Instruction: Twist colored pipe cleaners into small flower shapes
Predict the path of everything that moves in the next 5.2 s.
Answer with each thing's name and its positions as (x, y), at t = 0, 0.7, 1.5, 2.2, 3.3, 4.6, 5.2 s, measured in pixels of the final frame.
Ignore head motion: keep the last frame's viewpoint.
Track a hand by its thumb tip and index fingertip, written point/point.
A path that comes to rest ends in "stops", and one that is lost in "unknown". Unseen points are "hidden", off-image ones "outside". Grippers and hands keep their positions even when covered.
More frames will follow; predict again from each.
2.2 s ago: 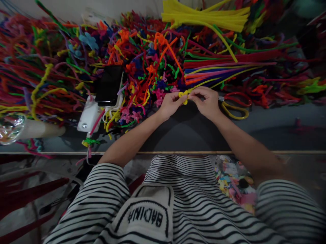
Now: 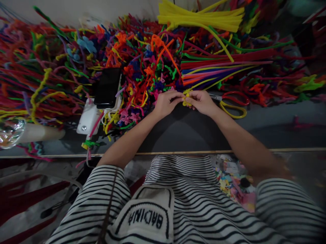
left hand: (184, 98)/(185, 98) (185, 98)/(184, 93) (180, 98)/(181, 98) (180, 99)/(180, 101) (182, 97)/(182, 99) (183, 100)/(180, 101) (183, 100)/(180, 104)
right hand: (181, 98)/(185, 102) (186, 90)/(188, 95) (180, 97)/(184, 100) (180, 99)/(183, 101) (179, 96)/(186, 102) (181, 94)/(187, 98) (181, 96)/(187, 98)

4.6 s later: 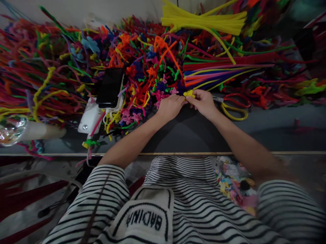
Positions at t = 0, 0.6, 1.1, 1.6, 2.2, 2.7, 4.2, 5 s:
left hand: (185, 101)/(182, 102) (184, 101)/(181, 105) (188, 98)/(187, 104) (190, 98)/(184, 107) (190, 98)/(183, 108) (186, 95)/(187, 96) (187, 95)/(186, 96) (191, 105)/(182, 103)
right hand: (183, 95)/(189, 99) (183, 97)/(189, 99) (186, 95)/(187, 99) (183, 99)/(187, 103) (187, 100)/(190, 105) (184, 96)/(187, 98) (184, 96)/(186, 100) (181, 103)/(185, 105)

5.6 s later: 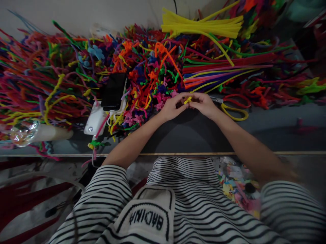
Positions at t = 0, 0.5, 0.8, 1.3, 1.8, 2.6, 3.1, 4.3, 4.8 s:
left hand: (190, 107)/(192, 96) (187, 102)/(192, 96) (188, 105)/(194, 97) (191, 104)/(192, 98) (191, 104)/(191, 91) (185, 96)/(182, 99) (187, 99)/(186, 102) (189, 102)/(185, 104) (192, 105)/(184, 106)
right hand: (185, 103)/(186, 103) (184, 101)/(186, 104) (184, 104)/(184, 107) (183, 103)/(185, 106) (185, 97)/(185, 94) (183, 96)/(187, 96) (185, 97)/(187, 91) (187, 100)/(188, 99) (183, 103)/(190, 104)

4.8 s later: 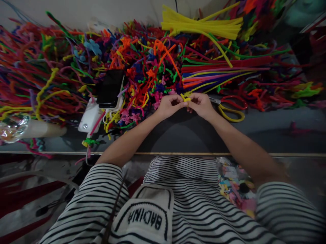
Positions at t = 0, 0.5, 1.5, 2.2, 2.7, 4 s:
left hand: (190, 104)/(182, 105) (188, 102)/(188, 100) (185, 98)/(183, 94) (184, 101)/(184, 99) (188, 105)/(184, 105) (185, 98)/(185, 98)
right hand: (180, 103)/(188, 103) (179, 100)/(188, 104) (184, 98)/(183, 98) (183, 99)/(184, 101) (183, 103)/(184, 103) (181, 100)/(186, 95)

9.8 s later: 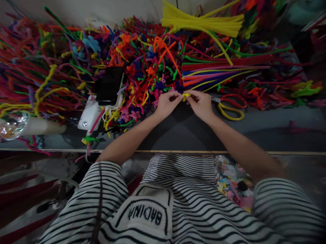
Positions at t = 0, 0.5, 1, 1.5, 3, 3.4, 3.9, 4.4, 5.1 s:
left hand: (184, 95)/(182, 98) (185, 96)/(183, 97) (185, 96)/(182, 98) (185, 96)/(182, 99) (182, 92)/(181, 97) (184, 94)/(183, 93) (184, 95)/(181, 95) (174, 87)/(181, 92) (182, 100)/(186, 88)

